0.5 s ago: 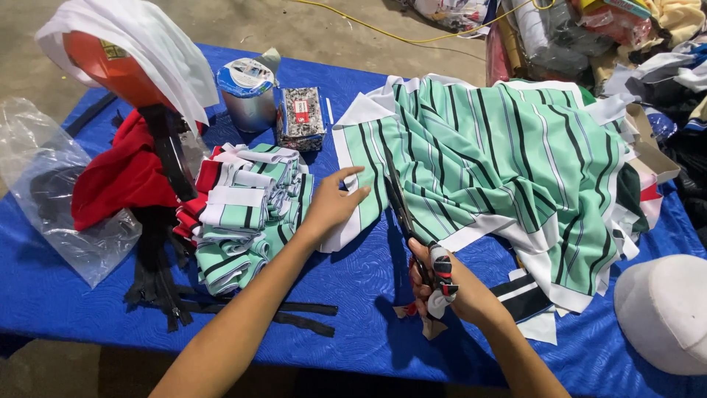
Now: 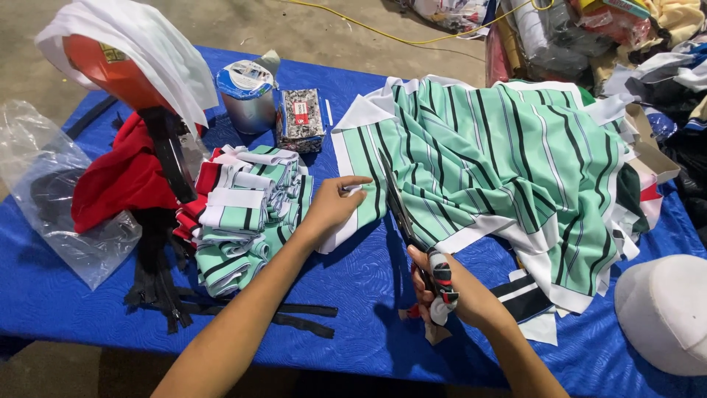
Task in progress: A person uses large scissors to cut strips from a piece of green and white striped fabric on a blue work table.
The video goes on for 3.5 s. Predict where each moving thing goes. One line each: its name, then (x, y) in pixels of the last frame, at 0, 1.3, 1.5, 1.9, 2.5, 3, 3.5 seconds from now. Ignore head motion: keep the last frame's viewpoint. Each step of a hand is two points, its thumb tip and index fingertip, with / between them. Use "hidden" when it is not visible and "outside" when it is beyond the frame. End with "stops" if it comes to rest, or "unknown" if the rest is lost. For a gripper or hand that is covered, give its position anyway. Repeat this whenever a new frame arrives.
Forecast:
right hand: (406, 248)/(423, 286) (413, 251)/(426, 292) (408, 252)/(424, 293) (396, 242)/(406, 285) (399, 244)/(407, 279) (403, 245)/(402, 266) (401, 235)/(415, 273)

